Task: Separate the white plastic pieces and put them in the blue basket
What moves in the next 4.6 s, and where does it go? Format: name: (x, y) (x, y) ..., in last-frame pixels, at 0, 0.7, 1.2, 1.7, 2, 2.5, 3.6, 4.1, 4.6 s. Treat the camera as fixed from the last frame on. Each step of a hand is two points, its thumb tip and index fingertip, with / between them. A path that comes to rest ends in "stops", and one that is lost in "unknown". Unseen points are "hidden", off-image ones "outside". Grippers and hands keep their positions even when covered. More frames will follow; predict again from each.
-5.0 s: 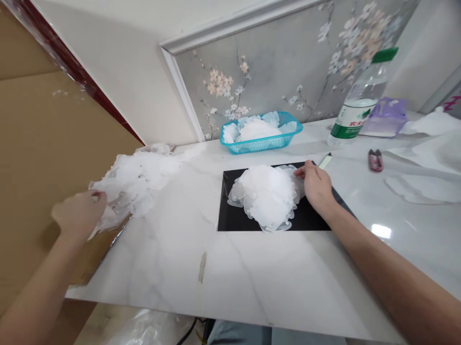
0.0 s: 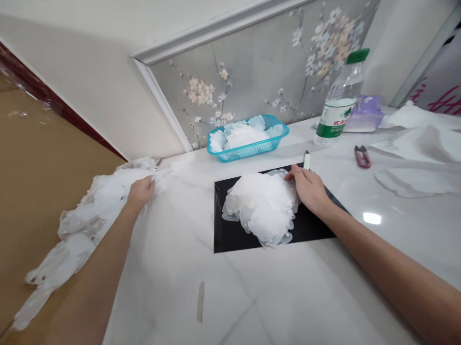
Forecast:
thin white plastic petal pieces: (157, 178) (202, 148) (255, 182) (242, 184) (242, 184) (242, 184) hidden hidden hidden
left hand: (153, 183)/(154, 179) (196, 155)/(194, 162) (254, 192)/(258, 172) unknown

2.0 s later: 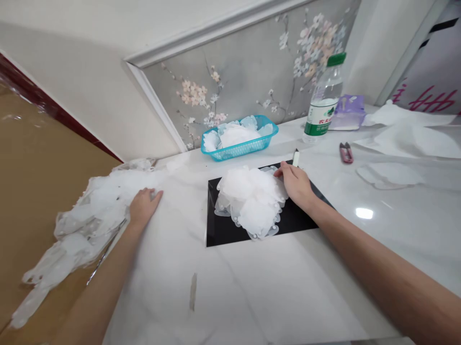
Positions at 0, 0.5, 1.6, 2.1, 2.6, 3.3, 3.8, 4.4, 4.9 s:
left hand: (160, 192)/(155, 191) (116, 189)/(115, 187) (150, 201)/(148, 203) (139, 183)/(134, 183) (150, 190)/(145, 182) (152, 190)/(151, 185) (138, 184)/(134, 177) (159, 177)/(156, 175) (162, 178)/(162, 177)

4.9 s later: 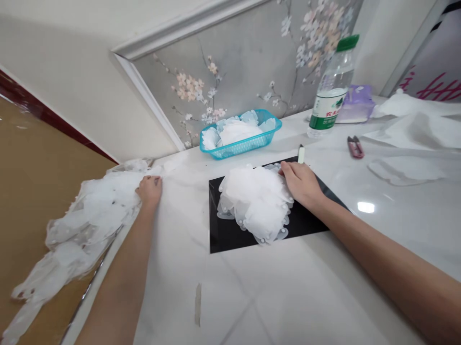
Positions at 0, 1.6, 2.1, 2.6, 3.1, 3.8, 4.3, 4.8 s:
small white plastic flower piece: hidden (163, 175) (176, 153) (179, 154) (182, 165) (182, 159) (246, 170) (243, 176)
right hand: (283, 163)/(282, 178) (281, 168)/(284, 178) (278, 167)/(281, 178) (277, 167)/(281, 179) (278, 167)/(281, 178) (278, 169)/(279, 178) (279, 170)/(279, 179) (278, 174)/(282, 182)

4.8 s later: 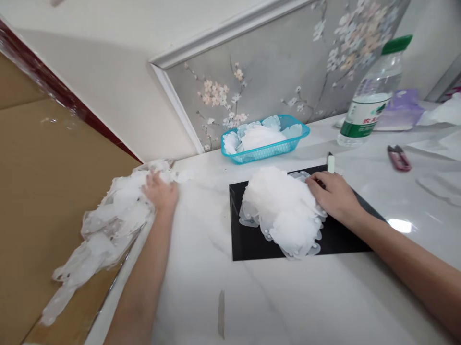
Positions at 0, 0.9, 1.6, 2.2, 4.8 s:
left hand: (172, 181)/(155, 173) (126, 193)/(125, 194) (104, 217)/(88, 218) (87, 217)/(90, 211) unknown

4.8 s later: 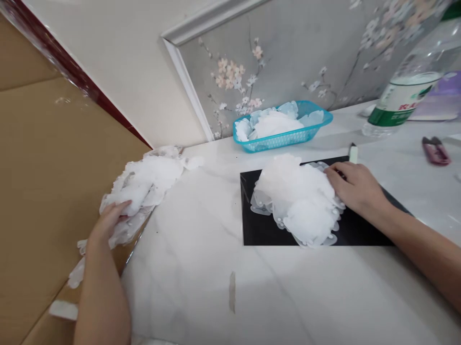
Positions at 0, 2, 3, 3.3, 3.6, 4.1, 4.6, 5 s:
thick stack of white plastic flower pieces: hidden (131, 190) (185, 134) (285, 169) (288, 171) (260, 161) (277, 170) (272, 172)
right hand: (327, 172)/(330, 179) (329, 172)/(330, 179) (328, 168)/(326, 177) (326, 166)/(322, 174) (326, 165)/(322, 174) (331, 161)/(325, 169) (341, 159)/(333, 167) (342, 159)/(333, 166)

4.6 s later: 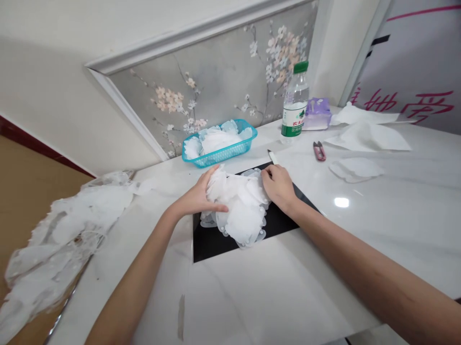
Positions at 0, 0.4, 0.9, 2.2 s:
white plastic cut-out sheet bundle: (65, 238) (65, 238) (65, 238) (60, 255)
left hand: (229, 208)/(219, 165) (223, 208)/(219, 175) (224, 173)/(229, 165) (58, 270)/(47, 276)
right hand: (265, 171)/(262, 178) (265, 171)/(262, 177) (243, 178)/(240, 172) (264, 172)/(254, 179)

